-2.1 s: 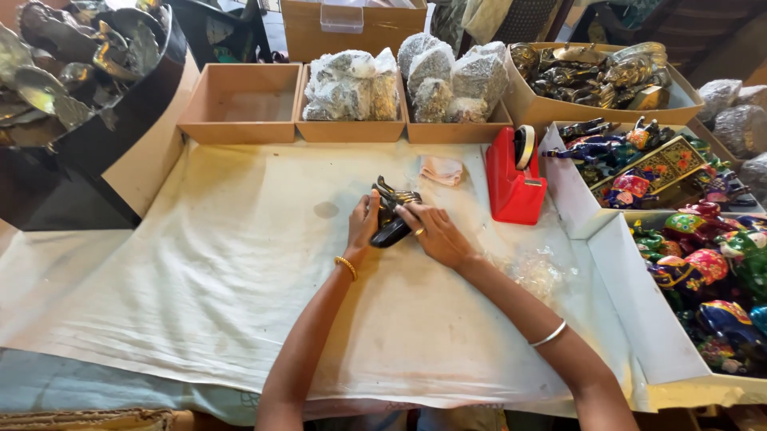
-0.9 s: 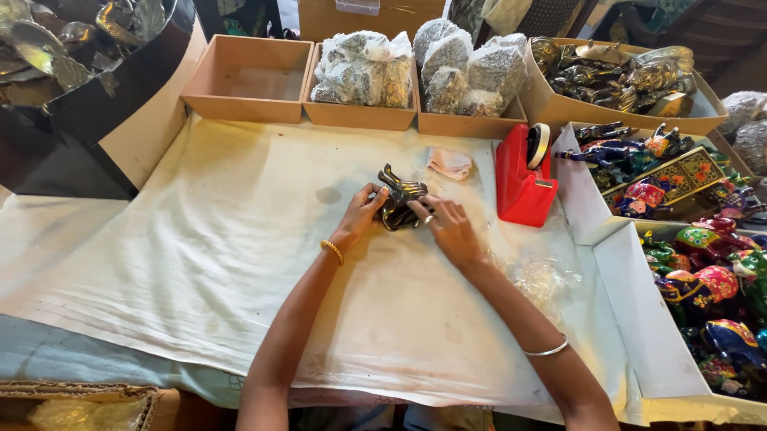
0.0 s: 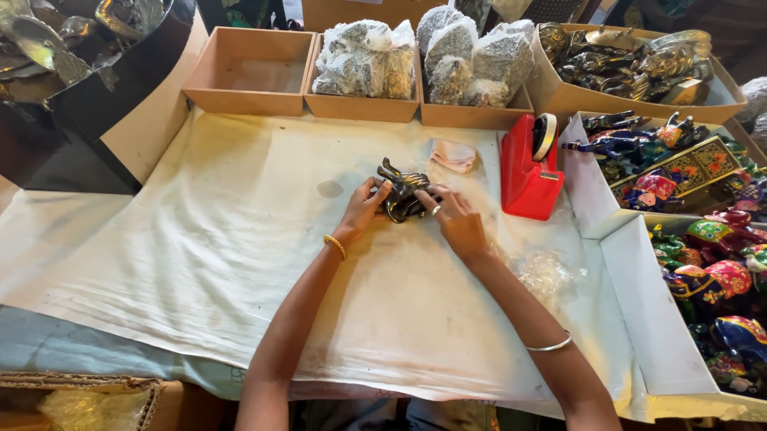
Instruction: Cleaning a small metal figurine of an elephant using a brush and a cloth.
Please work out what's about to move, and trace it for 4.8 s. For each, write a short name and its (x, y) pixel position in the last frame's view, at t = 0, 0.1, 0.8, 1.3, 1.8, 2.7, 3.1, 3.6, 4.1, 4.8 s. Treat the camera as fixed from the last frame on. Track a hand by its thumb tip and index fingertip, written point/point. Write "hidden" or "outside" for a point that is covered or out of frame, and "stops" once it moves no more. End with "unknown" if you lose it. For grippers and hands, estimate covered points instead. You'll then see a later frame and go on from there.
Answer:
black brush: (413, 207) (415, 206) (399, 218) (425, 205) (428, 203) (411, 211) (409, 205) (433, 185) stops
left hand: (387, 181)/(389, 189) (388, 182)/(390, 190) (395, 189)/(392, 195) (395, 187)/(391, 196) (382, 176)/(388, 193) (402, 213)/(404, 183) (409, 212)/(400, 180) (400, 189)/(385, 174) (402, 187)/(389, 183) (394, 181)/(389, 174)
right hand: (442, 211)/(419, 189) (444, 212)/(420, 190) (426, 218)/(401, 199) (442, 210)/(418, 190) (444, 211)/(425, 186) (439, 210)/(420, 192) (435, 211)/(416, 192) (446, 199)/(443, 173) (441, 202)/(444, 173) (438, 202)/(444, 181)

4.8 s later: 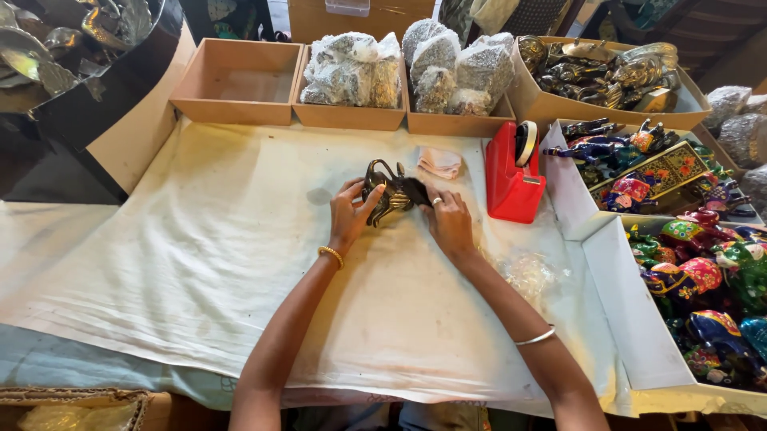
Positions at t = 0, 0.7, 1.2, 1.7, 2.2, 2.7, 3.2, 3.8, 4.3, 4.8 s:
dark metal figurine: (385, 194) (378, 190) (369, 188) (372, 187) (382, 191) (378, 189) (379, 190) (379, 194) (373, 191) (362, 186)
black brush: (415, 192) (403, 204) (400, 202) (406, 198) (418, 194) (463, 174) (464, 183) (465, 195) stops
small pale pink cloth: (439, 162) (439, 162) (439, 162) (439, 162) (439, 162) (439, 162) (439, 162) (423, 154) (400, 187) (385, 191)
left hand: (380, 187)/(375, 180) (364, 181)/(371, 186) (347, 178)/(358, 178) (349, 180)/(360, 181) (357, 179)/(368, 183) (349, 179)/(361, 184) (359, 181)/(364, 188) (363, 180)/(367, 190) (363, 182)/(371, 190) (342, 179)/(358, 183)
right hand: (423, 206)/(429, 186) (403, 221)/(413, 189) (401, 219)/(420, 179) (404, 214)/(423, 177) (416, 206)/(433, 176) (456, 189)/(472, 156) (434, 178)/(447, 160) (425, 155)/(435, 154) (392, 218)/(386, 190) (391, 218)/(368, 202)

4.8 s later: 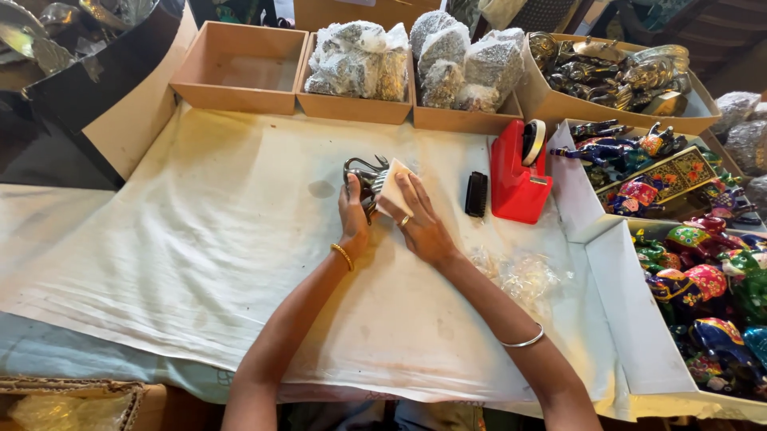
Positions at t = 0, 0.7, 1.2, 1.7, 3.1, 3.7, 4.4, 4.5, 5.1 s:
dark metal figurine: (369, 182) (393, 197) (384, 193) (387, 193) (381, 188) (384, 190) (383, 188) (379, 189) (373, 196)
small pale pink cloth: (395, 188) (418, 190) (402, 193) (413, 186) (408, 192) (408, 195) (413, 190) (409, 192) (395, 188)
left hand: (349, 175)/(365, 178) (378, 182)/(384, 189) (378, 181)/(385, 190) (371, 180)/(379, 186) (356, 176)/(371, 179) (363, 178)/(373, 184) (386, 183)/(379, 179) (382, 183)/(376, 179) (368, 185)/(366, 172)
right hand: (399, 215)/(378, 198) (410, 206)/(417, 172) (400, 212)/(391, 191) (406, 206)/(412, 172) (406, 205)/(406, 179) (409, 203)/(417, 172) (408, 206)/(405, 179) (406, 208)/(402, 181) (393, 217)/(384, 196)

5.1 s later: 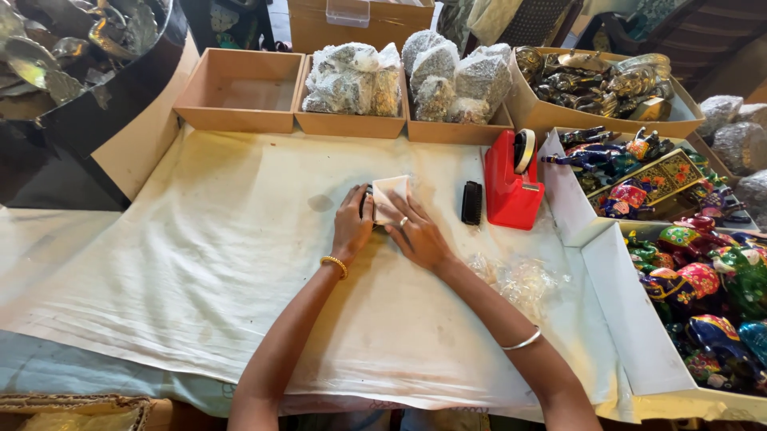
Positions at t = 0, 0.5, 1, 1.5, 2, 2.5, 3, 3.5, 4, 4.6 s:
dark metal figurine: (370, 206) (375, 207) (382, 213) (397, 212) (398, 212) (395, 214) (399, 215) (397, 216) stops
small pale pink cloth: (389, 198) (384, 211) (403, 199) (416, 221) (426, 199) (423, 207) (434, 207) (422, 215) (422, 217) (417, 201)
left hand: (366, 195)/(363, 182) (367, 199)/(371, 185) (373, 200)/(369, 187) (387, 234)/(378, 189) (418, 241)/(385, 192) (398, 243)/(393, 198) (400, 244)/(394, 198) (402, 247)/(396, 196) (401, 247)/(395, 198) (401, 246)/(383, 190)
right hand: (388, 226)/(379, 205) (387, 235)/(378, 220) (394, 216)/(388, 198) (415, 215)/(418, 210) (428, 215)/(423, 205) (426, 226)/(418, 216) (436, 224)/(429, 218) (417, 232)/(413, 226) (416, 237)/(411, 231) (398, 235)/(395, 198)

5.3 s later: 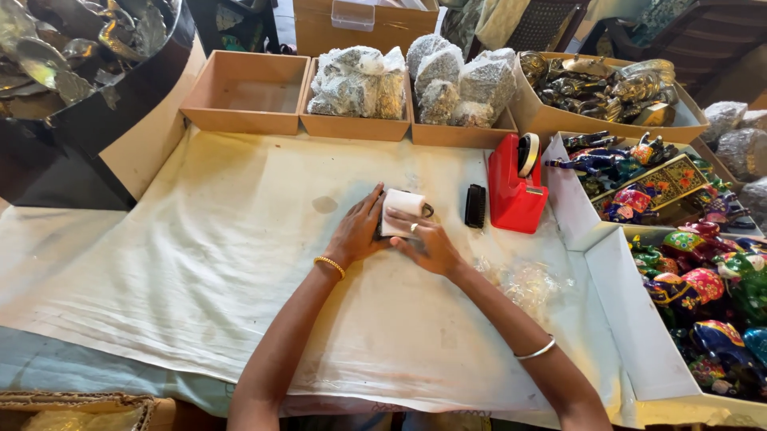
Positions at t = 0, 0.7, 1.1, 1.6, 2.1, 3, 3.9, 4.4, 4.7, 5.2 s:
dark metal figurine: (386, 220) (398, 218) (398, 212) (402, 212) (404, 205) stops
small pale pink cloth: (401, 212) (418, 199) (429, 209) (424, 201) (461, 179) (427, 196) (425, 209) (427, 204) (423, 205) (428, 213)
left hand: (397, 242)/(383, 191) (406, 246)/(387, 183) (401, 241)/(389, 190) (406, 240)/(389, 194) (410, 207)/(398, 197) (405, 211)/(390, 198) stops
right hand: (395, 238)/(393, 214) (399, 230)/(402, 194) (401, 231)/(429, 199) (419, 212)/(427, 196) (483, 187)/(475, 190) (426, 205)/(448, 185) (429, 208)/(435, 202) (429, 204)/(435, 196) (428, 207)/(433, 196) (432, 219)/(427, 207)

